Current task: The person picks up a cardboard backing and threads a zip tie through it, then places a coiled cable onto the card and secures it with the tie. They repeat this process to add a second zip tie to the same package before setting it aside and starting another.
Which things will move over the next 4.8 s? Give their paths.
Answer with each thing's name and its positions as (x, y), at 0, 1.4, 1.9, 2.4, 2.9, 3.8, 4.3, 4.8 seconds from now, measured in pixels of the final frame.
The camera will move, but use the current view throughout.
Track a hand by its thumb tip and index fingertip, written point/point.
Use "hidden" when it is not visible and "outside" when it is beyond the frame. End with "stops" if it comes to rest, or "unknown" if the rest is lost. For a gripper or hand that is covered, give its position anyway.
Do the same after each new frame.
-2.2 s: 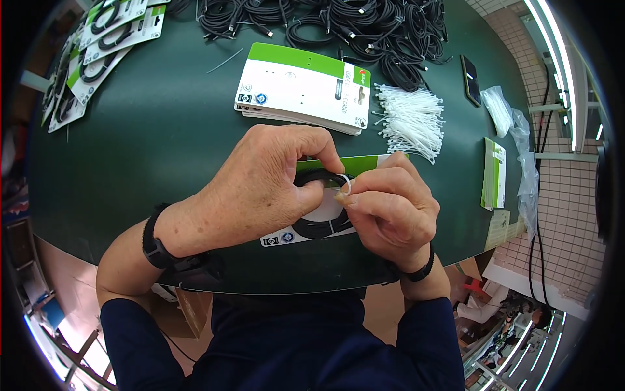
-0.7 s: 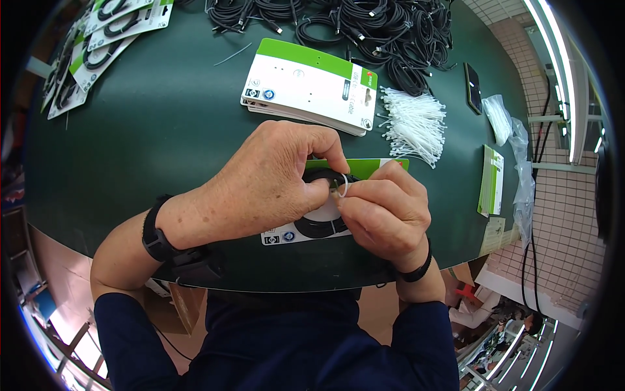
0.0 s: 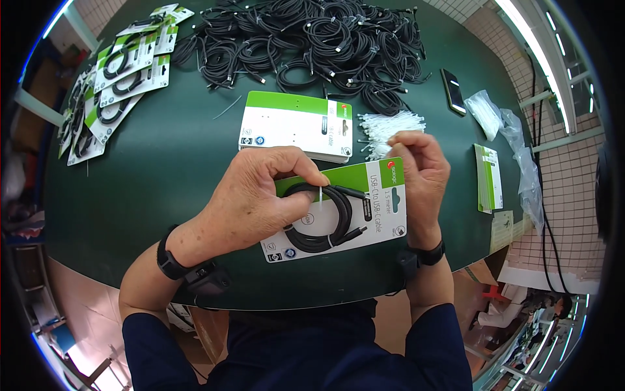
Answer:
green and white backing card: (335, 208) (343, 200) (347, 203) (345, 222) (346, 213) (342, 222) (319, 136) (321, 165)
coiled black cable: (317, 217) (329, 209) (333, 208) (332, 228) (336, 219) (327, 229) (306, 159) (314, 191)
white zip tie: (320, 195) (329, 182) (327, 187) (331, 198) (328, 192) (327, 198) (282, 139) hidden
stack of green and white backing cards: (296, 125) (296, 125) (296, 125) (296, 123) (279, 119) stops
left hand: (297, 198)/(315, 187) (303, 200)/(321, 192) (302, 202)/(308, 206) (304, 220)/(314, 223) (300, 213)/(315, 211) (312, 226)/(335, 206) (290, 155)/(286, 115) (317, 183)/(341, 145)
right hand: (387, 154)/(390, 139) (345, 169)/(341, 175) (343, 174)/(340, 180) (345, 165)/(341, 171) (329, 198)/(324, 203) (324, 205)/(324, 206) (362, 156)/(345, 143) (326, 187)/(319, 164)

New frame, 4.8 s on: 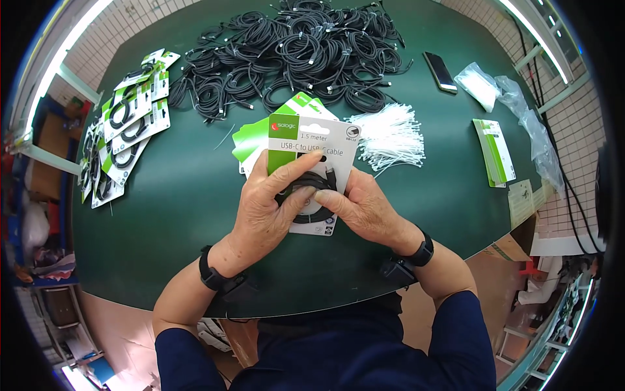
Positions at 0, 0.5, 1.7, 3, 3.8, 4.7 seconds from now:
green and white backing card: (310, 173) (320, 172) (320, 181) (331, 181) (328, 178) (322, 175)
coiled black cable: (307, 197) (319, 198) (322, 202) (336, 195) (335, 199) (330, 199)
left hand: (309, 190)/(319, 151) (318, 187)/(315, 169) (308, 177)/(316, 160) (309, 226)/(316, 221) (326, 236)/(335, 228) (323, 200)/(325, 187)
right hand: (317, 192)/(310, 172) (327, 172)/(316, 162) (340, 166)/(325, 157) (342, 154)/(324, 157) (342, 159)/(325, 159) (339, 163)/(322, 161)

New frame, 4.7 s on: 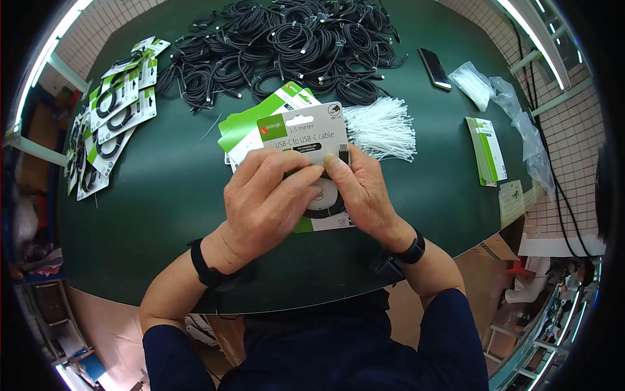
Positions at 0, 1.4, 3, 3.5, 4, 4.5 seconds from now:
green and white backing card: (311, 166) (324, 152) (287, 154) (205, 101) (236, 120) (254, 139)
coiled black cable: (318, 192) (323, 173) (292, 160) (216, 111) (246, 128) hidden
white zip tie: hidden (296, 165) (317, 164) (250, 102) (256, 87) (263, 71)
left hand: (312, 192)/(314, 179) (315, 178)/(315, 160) (275, 156)/(277, 135) (193, 119)/(191, 91) (225, 137)/(218, 112) (251, 162)/(245, 129)
right hand: (329, 154)/(312, 152) (350, 136)/(333, 127) (310, 182)/(309, 167) (358, 128)/(355, 123) (364, 133)/(366, 128) (367, 129)/(366, 125)

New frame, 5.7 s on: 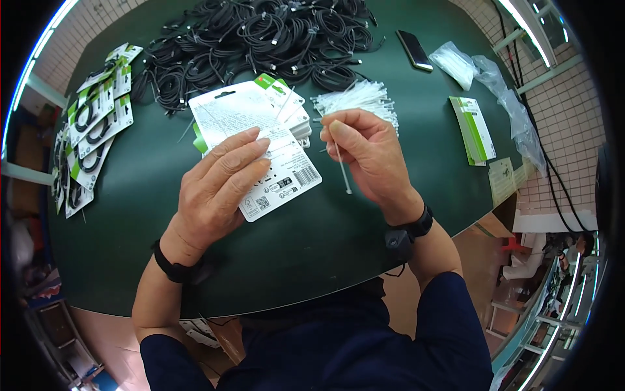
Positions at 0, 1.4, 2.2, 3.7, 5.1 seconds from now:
green and white backing card: (256, 149) (256, 153) (256, 154) (271, 186) (285, 191)
coiled black cable: hidden hidden hidden (272, 186) (282, 200)
white zip tie: (342, 166) (365, 189) (344, 189) (276, 177) hidden
left hand: (261, 176)/(265, 159) (272, 187)/(256, 178) (270, 189)/(258, 181) (238, 147)/(259, 135) (272, 177)/(277, 152)
right hand: (330, 125)/(322, 116) (317, 183)/(329, 171) (305, 193)/(311, 179) (302, 180)/(289, 181) (294, 189)/(285, 183)

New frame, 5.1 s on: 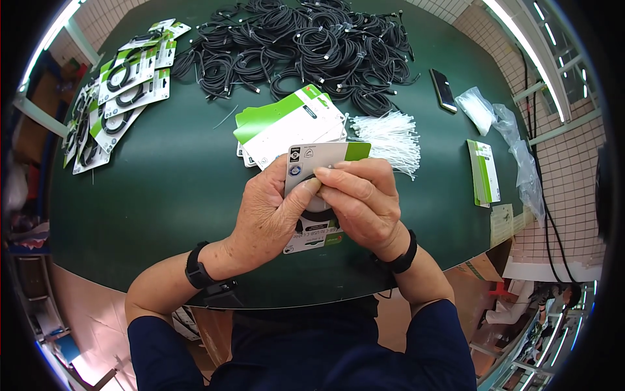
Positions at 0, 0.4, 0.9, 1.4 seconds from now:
green and white backing card: (322, 195) (313, 177) (313, 179) (317, 186)
coiled black cable: (318, 203) (317, 178) (318, 180) (321, 186)
white zip tie: hidden (324, 194) (324, 199) (326, 208)
left hand: (314, 180)/(321, 159) (301, 165)/(306, 139) (302, 169)/(307, 142) (306, 171)/(313, 147)
right hand: (329, 196)/(326, 188) (323, 212)/(332, 215) (319, 229)/(337, 232) (317, 233)/(335, 233)

